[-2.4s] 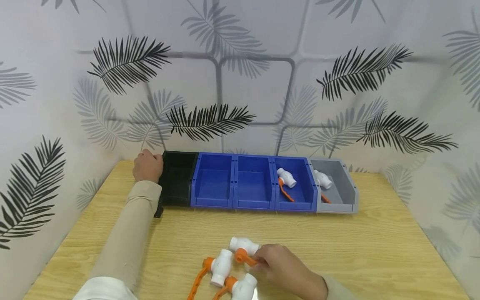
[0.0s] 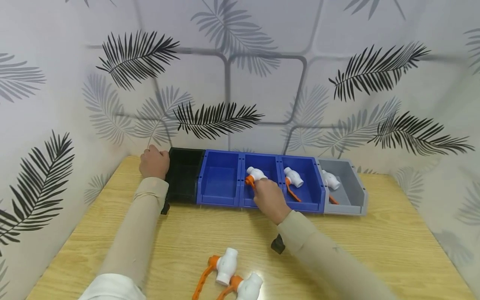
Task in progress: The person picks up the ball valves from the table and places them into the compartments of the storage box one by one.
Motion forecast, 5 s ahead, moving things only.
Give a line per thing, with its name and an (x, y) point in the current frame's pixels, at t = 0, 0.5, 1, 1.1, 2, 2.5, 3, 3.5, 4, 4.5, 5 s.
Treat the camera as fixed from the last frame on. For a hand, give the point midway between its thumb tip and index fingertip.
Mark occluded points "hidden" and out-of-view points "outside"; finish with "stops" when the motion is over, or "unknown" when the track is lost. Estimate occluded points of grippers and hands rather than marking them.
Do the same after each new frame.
right hand: (256, 187) (256, 186) (255, 187) (255, 188) (264, 179) (321, 173) (349, 172) (350, 167) stops

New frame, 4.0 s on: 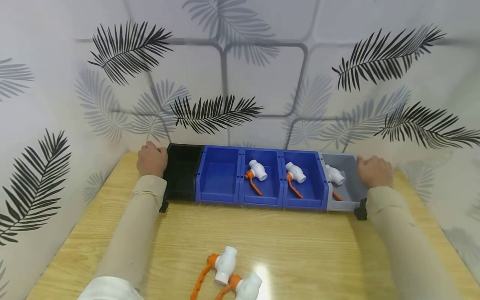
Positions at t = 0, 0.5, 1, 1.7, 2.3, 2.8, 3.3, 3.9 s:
left hand: (164, 151) (165, 151) (167, 147) (196, 205) (223, 279) (226, 280) (229, 281) (230, 285)

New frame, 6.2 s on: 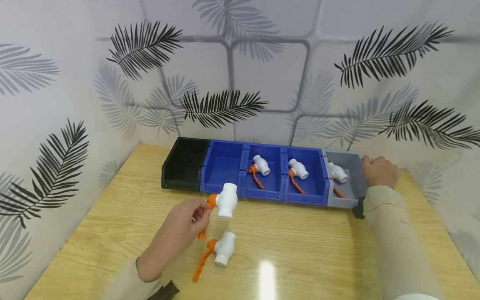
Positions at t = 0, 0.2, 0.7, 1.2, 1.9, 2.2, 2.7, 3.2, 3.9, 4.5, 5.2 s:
white ball valve with orange handle: (224, 201) (224, 186) (227, 166) (228, 160) (230, 165) (227, 163) stops
left hand: (213, 208) (214, 195) (219, 174) (222, 164) (224, 165) (223, 166) (223, 163) (225, 164) (227, 164) (213, 216) (211, 242)

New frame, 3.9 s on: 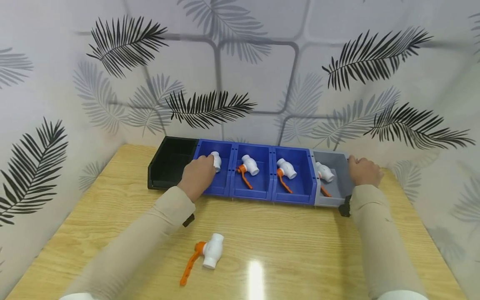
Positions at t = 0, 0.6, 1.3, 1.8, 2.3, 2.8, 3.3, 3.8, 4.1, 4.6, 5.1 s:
white ball valve with orange handle: (210, 251) (210, 251) (210, 251) (210, 251) (210, 251) (212, 251) (212, 251) (212, 250) (210, 245) (193, 216) (181, 175)
left hand: (215, 166) (202, 220) (200, 247) (201, 250) (203, 250) (206, 250) (204, 249) (204, 248) (201, 245) (186, 221) (177, 185)

